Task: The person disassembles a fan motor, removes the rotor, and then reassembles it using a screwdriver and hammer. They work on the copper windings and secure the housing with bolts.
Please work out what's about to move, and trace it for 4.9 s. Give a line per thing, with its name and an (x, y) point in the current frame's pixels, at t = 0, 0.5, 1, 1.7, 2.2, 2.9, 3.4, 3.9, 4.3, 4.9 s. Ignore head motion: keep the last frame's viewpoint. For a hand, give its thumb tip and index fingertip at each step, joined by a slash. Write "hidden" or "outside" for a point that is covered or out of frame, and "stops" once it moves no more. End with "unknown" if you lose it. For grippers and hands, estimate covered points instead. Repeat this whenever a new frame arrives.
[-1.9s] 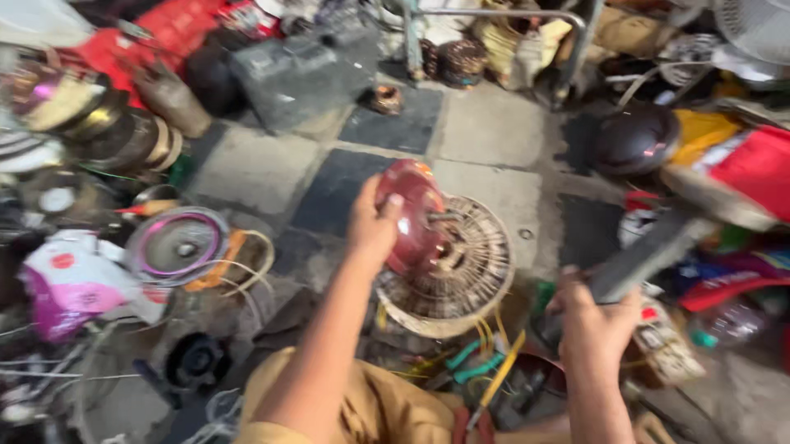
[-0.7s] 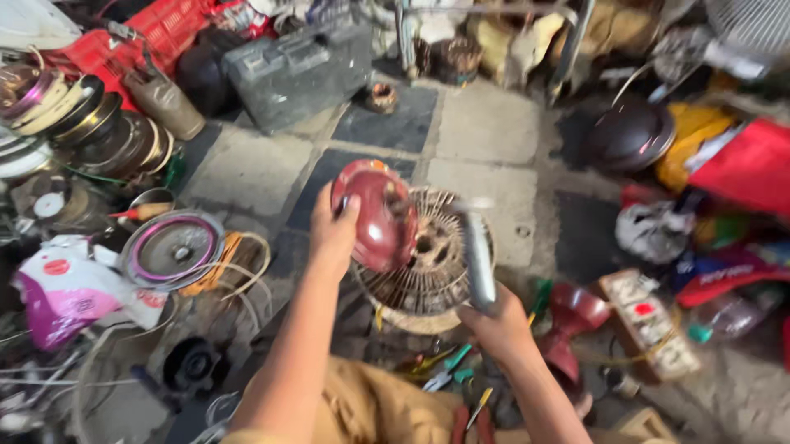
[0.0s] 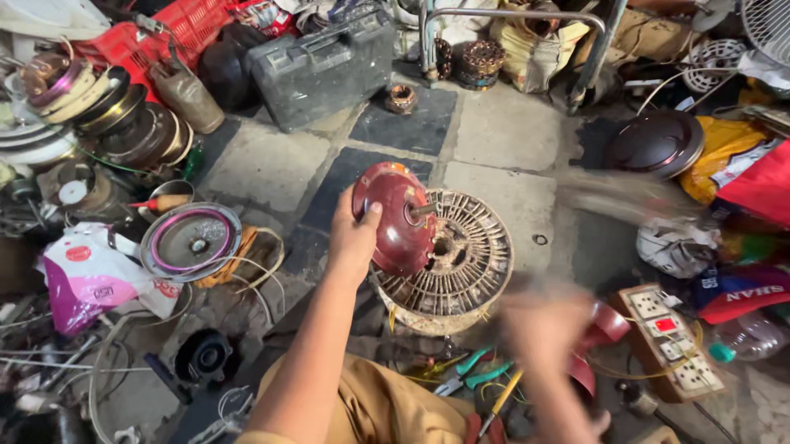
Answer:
maroon fan motor housing with shaft: (396, 218) (384, 223) (397, 193) (329, 287) (334, 287) (335, 273) (337, 268) (227, 277) (181, 406) (180, 403)
flanged steel rod used as hammer: (580, 259) (481, 272) (700, 339) (530, 358) (476, 354) (450, 327) (453, 313) (587, 351) (425, 400) (387, 432)
left hand: (380, 200)/(365, 176) (374, 200)/(351, 175) (378, 181)/(371, 152) (299, 265)/(301, 240) (321, 264)/(306, 237) (323, 236)/(322, 218) (323, 237)/(322, 218) (191, 266)/(195, 229) (121, 370)/(156, 333) (123, 354)/(151, 323)
right hand: (519, 275)/(529, 275) (483, 295)/(492, 290) (618, 332)/(638, 334) (490, 375)/(503, 375) (448, 375)/(466, 377) (441, 344)/(454, 334) (445, 342)/(452, 332) (524, 360)/(541, 358) (400, 427)/(415, 421) (364, 435)/(375, 417)

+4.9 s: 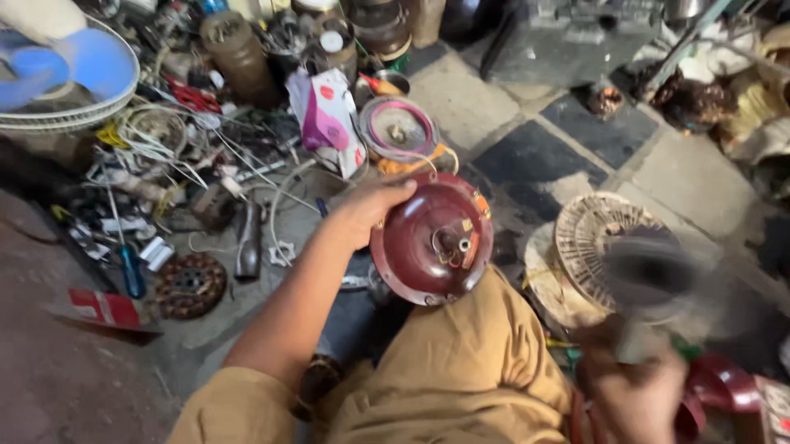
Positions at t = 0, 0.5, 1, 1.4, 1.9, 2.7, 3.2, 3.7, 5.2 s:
maroon fan motor housing with shaft: (432, 238) (438, 238) (440, 241) (440, 242) (433, 245) (449, 248) (488, 270) (483, 234) (622, 236)
flanged steel rod used as hammer: (636, 339) (750, 380) (725, 395) (687, 382) (523, 307) (681, 328) (679, 282) (751, 238) (751, 238)
left hand: (422, 180)/(439, 169) (427, 182)/(443, 175) (428, 185)/(444, 180) (426, 185)/(441, 178) (424, 186)/(440, 178) (443, 206)/(451, 186) (492, 243)/(500, 219) (449, 195)/(462, 179) (566, 195)/(597, 208)
right hand: (595, 334)/(603, 328) (672, 337)/(671, 325) (596, 328)/(598, 311) (581, 328)/(590, 322) (544, 342)/(559, 320) (626, 338)/(639, 348) (652, 295)/(681, 279) (592, 263)/(585, 239) (638, 262)/(647, 244)

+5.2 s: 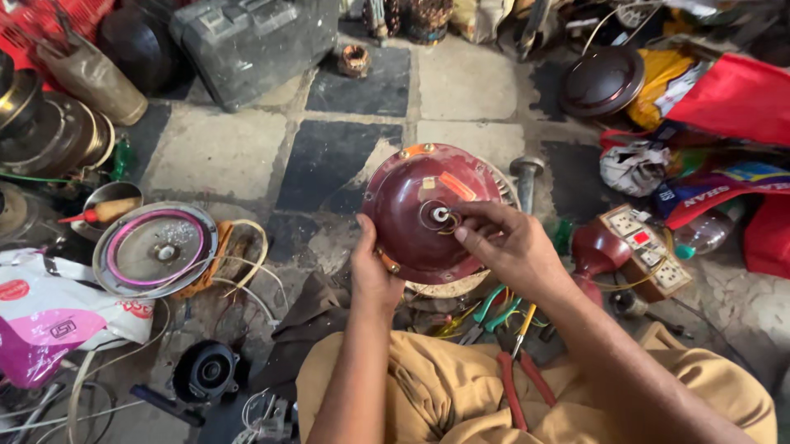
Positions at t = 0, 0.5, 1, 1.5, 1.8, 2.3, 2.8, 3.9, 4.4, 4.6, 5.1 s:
right hand: (461, 234)/(457, 208) (453, 227)/(453, 212) (457, 229)/(451, 212) (466, 221)/(471, 206) (464, 220)/(475, 211) (464, 218)/(464, 203) (459, 219)/(458, 213) (440, 236)/(430, 231) (460, 232)/(463, 234) (460, 231)/(467, 229) (446, 240)/(449, 223)

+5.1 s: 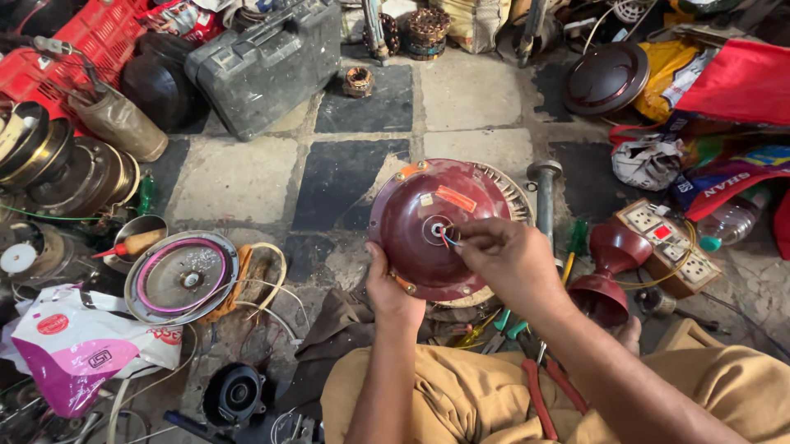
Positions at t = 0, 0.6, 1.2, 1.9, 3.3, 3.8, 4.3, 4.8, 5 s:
maroon fan motor housing with shaft: (439, 229) (441, 229) (436, 225) (456, 228) (452, 239) (428, 252) (435, 259) (428, 251) (419, 244)
left hand: (365, 236)/(401, 213) (368, 231)/(398, 209) (372, 225)/(394, 204) (374, 226)/(414, 206) (370, 241)/(407, 213) (381, 255)/(416, 223) (398, 257)/(412, 219) (407, 256)/(393, 226) (399, 252)/(379, 227)
right hand: (461, 250)/(463, 232) (466, 235)/(462, 232) (474, 217)/(479, 224) (524, 188)/(508, 196) (517, 191)/(497, 197) (515, 222)/(504, 205) (497, 243)/(497, 236) (536, 255)/(533, 260) (524, 320)/(523, 305)

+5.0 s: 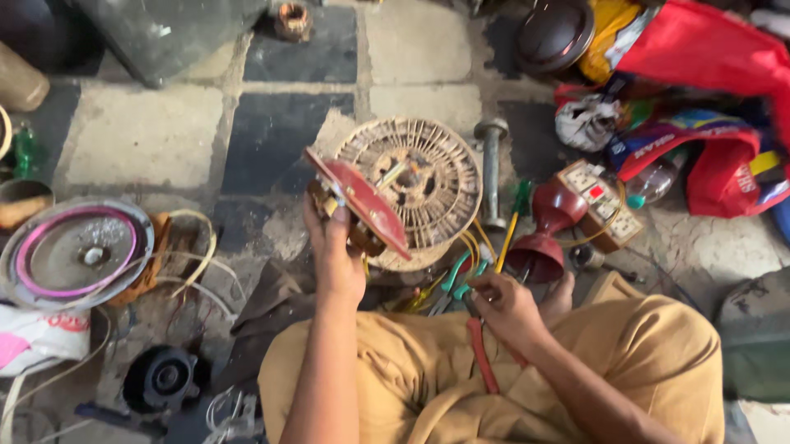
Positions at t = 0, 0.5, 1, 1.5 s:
maroon fan motor housing with shaft: (359, 205) (315, 197) (290, 197) (344, 202)
cream ribbed plastic spool: (412, 185) (410, 178) (338, 121) (338, 121)
left hand: (336, 213)/(315, 187) (277, 214)/(288, 184) (254, 219)/(268, 190) (307, 213)/(324, 194)
right hand: (466, 279)/(465, 263) (468, 168)/(459, 172) (411, 99)/(418, 96) (477, 150)/(487, 147)

